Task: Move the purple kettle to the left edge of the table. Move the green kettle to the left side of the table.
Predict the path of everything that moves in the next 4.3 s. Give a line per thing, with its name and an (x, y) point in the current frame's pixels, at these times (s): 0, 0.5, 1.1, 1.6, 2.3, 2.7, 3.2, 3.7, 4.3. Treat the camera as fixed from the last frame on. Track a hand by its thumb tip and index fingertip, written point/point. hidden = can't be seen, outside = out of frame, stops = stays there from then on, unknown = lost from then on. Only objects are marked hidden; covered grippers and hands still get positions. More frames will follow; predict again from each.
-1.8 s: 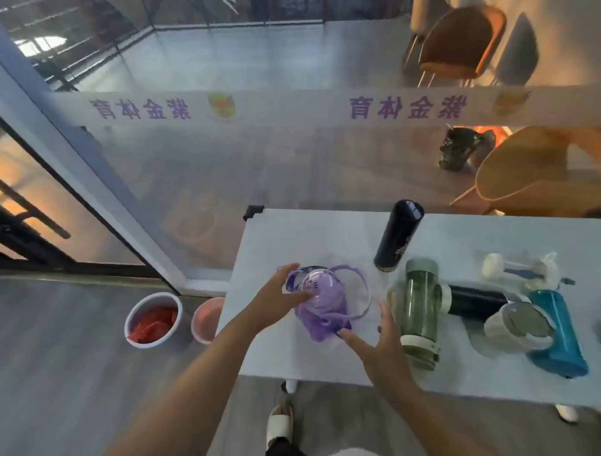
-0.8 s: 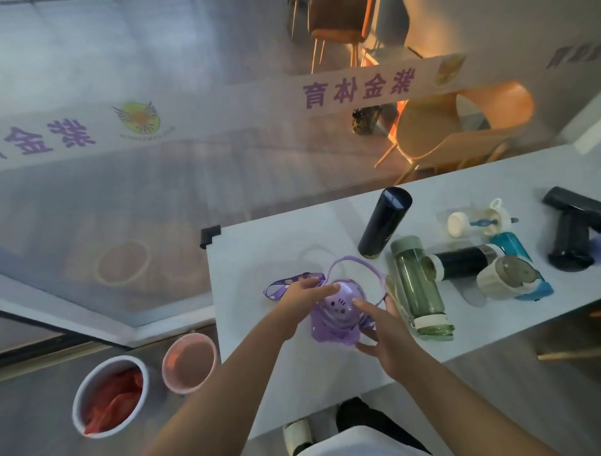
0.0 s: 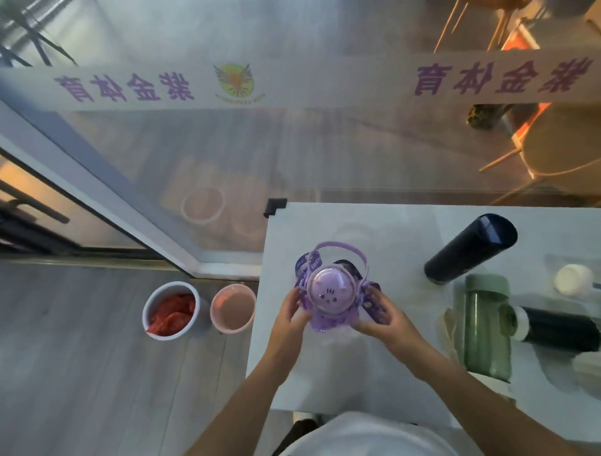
purple bottle with handle and strap: (332, 296) (329, 290) (297, 220) (294, 210) stops
left hand: (318, 312)/(310, 287) (337, 312)/(311, 284) (297, 244)/(278, 216) (291, 232)/(275, 205) (323, 303)/(305, 277) (430, 388)/(421, 348) (511, 421)/(466, 361) (529, 415)/(472, 363) (513, 382)/(484, 326)
right hand: (349, 326)/(357, 290) (335, 307)/(340, 278) (297, 235)/(308, 214) (294, 226)/(306, 207) (351, 312)/(368, 285) (481, 414)/(505, 398) (543, 423)/(564, 405) (571, 444)/(574, 408) (521, 430)/(511, 389)

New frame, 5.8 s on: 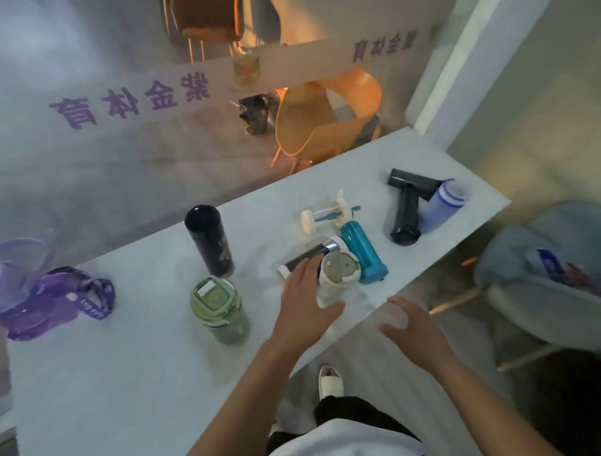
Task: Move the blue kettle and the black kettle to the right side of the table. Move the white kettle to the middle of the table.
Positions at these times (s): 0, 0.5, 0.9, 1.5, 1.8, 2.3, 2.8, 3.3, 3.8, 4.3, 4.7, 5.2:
black tumbler with silver and white band: (308, 259) (308, 259) (308, 259) (308, 259) (308, 259) (308, 259) (309, 262) (310, 247) (280, 249) (277, 249) stops
teal bottle: (363, 252) (360, 250) (368, 247) (384, 204) (382, 203) (387, 197) stops
left hand: (348, 300)/(326, 254) (365, 287)/(333, 244) (369, 280)/(339, 251) (363, 277)/(341, 251) (363, 276)/(343, 252) (367, 281)/(343, 249) (365, 294)/(332, 265) (337, 288)/(305, 260) (299, 289)/(266, 272) (328, 215)/(307, 182) (361, 222)/(354, 188) (347, 215)/(348, 186)
right hand: (380, 324)/(389, 298) (356, 275)/(375, 252) (384, 267)/(388, 239) (384, 197)/(380, 179) (381, 194)/(377, 178) (357, 267)/(340, 235) (349, 259)/(332, 239) (341, 247)/(318, 222) (284, 252)/(263, 227) (344, 216)/(343, 196) (389, 255)/(386, 237) (393, 242)/(384, 231)

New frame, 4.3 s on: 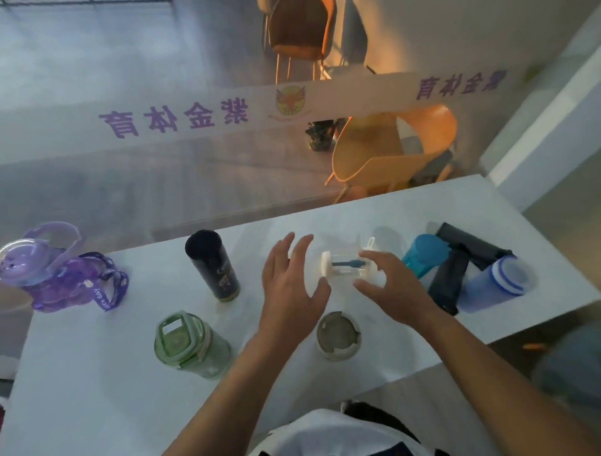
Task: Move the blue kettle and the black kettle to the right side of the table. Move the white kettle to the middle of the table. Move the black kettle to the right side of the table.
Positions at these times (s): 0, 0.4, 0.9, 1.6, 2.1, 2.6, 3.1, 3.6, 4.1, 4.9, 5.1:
clear straw bottle with white lid: (347, 264) (347, 264) (344, 259) (345, 247) (341, 252) stops
dark gray bottle with wrist strap: (473, 244) (473, 244) (473, 244) (473, 244) (473, 244) (473, 244) (473, 244) (472, 246) (510, 209) (515, 208) (515, 208)
left hand: (327, 277)/(311, 234) (382, 281)/(384, 240) (371, 266)/(381, 234) (367, 255)/(343, 222) (388, 249)/(345, 216) (472, 340)/(433, 303) (484, 342)/(445, 300) (473, 315)/(434, 288) (468, 312)/(435, 290) (466, 313)/(435, 293) (467, 315)/(437, 296)
right hand: (352, 277)/(360, 253) (405, 332)/(408, 307) (415, 316)/(409, 297) (398, 325)/(388, 302) (418, 328)/(405, 301) (528, 362)/(515, 323) (550, 292)/(554, 268) (499, 271)/(496, 248) (521, 206)/(500, 184) (542, 240)/(520, 213) (522, 296)/(494, 260)

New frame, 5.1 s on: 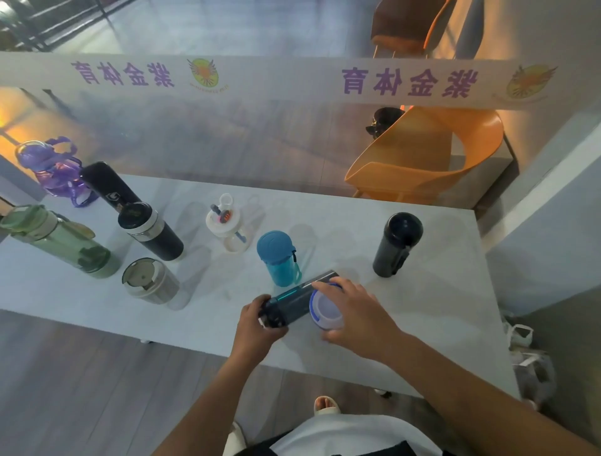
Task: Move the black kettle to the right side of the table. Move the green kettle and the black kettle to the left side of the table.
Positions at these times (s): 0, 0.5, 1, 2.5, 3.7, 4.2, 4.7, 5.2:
green translucent bottle: (61, 242) (61, 242) (61, 242) (63, 237) (81, 168) (78, 163) (84, 165) (73, 159)
glossy dark bottle with black cap: (296, 302) (256, 301) stops
left hand: (287, 329)/(272, 297) (260, 311)/(249, 270) (264, 317)/(246, 265) outside (28, 243)/(42, 223) (27, 246)/(45, 226) (30, 247)/(48, 226) (34, 243)/(49, 221)
right hand: (316, 329)/(315, 281) (320, 328)/(314, 285) (296, 320)/(303, 267) outside/(0, 191) (25, 152)/(38, 136) (27, 148)/(37, 131) (37, 151)/(44, 131) (16, 146)/(34, 115)

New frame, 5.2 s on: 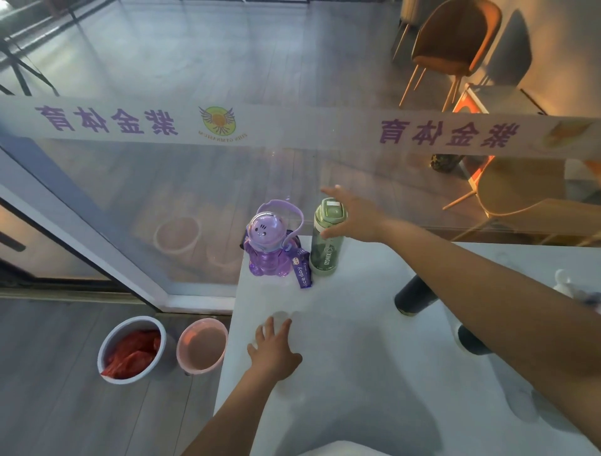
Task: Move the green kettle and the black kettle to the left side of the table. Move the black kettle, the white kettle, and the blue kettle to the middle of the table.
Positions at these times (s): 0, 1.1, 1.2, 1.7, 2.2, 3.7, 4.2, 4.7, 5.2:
tall black thermos with printed design: (416, 295) (397, 246) (386, 239) (375, 241) stops
black tumbler with silver and white band: (474, 340) (474, 340) (474, 340) (474, 340) (474, 340) (482, 307) (429, 249) (437, 252) (437, 252)
cream cup with gray lid: (554, 411) (554, 411) (554, 411) (554, 411) (554, 411) (544, 357) (520, 342) (523, 341) (525, 321)
left hand: (298, 354)/(288, 317) (327, 363)/(320, 321) (326, 365)/(320, 323) (326, 367)/(319, 328) (339, 358)/(330, 319) (541, 318)/(499, 278) (464, 252)/(439, 223) (467, 258)/(445, 226) (459, 307)/(438, 267)
right hand: (321, 236)/(321, 189) (409, 246)/(403, 216) (398, 238)/(393, 206) (383, 235)/(376, 207) (412, 240)/(424, 210) (576, 386)/(548, 338) (537, 365)/(519, 316) (538, 360)/(522, 317) (535, 332)/(522, 295)

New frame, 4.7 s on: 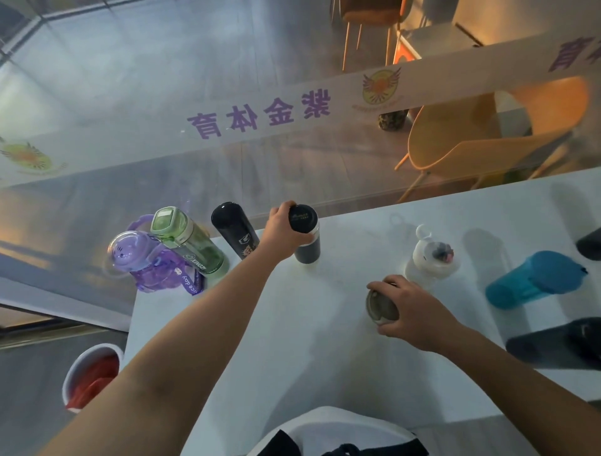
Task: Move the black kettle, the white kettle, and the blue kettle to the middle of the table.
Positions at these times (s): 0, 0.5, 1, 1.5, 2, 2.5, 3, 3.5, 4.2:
cream cup with gray lid: (382, 307) (382, 287) (357, 220) (359, 224) stops
clear straw bottle with white lid: (433, 259) (433, 259) (433, 259) (433, 259) (433, 259) (430, 258) (432, 237) (419, 215) (422, 219)
left hand: (316, 236)/(297, 207) (305, 289)/(280, 253) (300, 365)/(283, 327) (295, 370)/(284, 329) (304, 353)/(294, 319) (321, 354)/(314, 315) (323, 348)/(316, 312) (325, 349)/(316, 312) (369, 337)/(347, 299)
right hand: (376, 326)/(368, 285) (372, 300)/(368, 263) (350, 232)/(350, 202) (355, 233)/(350, 202) (392, 235)/(392, 203) (433, 274)/(421, 236) (430, 254)/(432, 207) (422, 229)/(418, 186) (477, 233)/(487, 205)

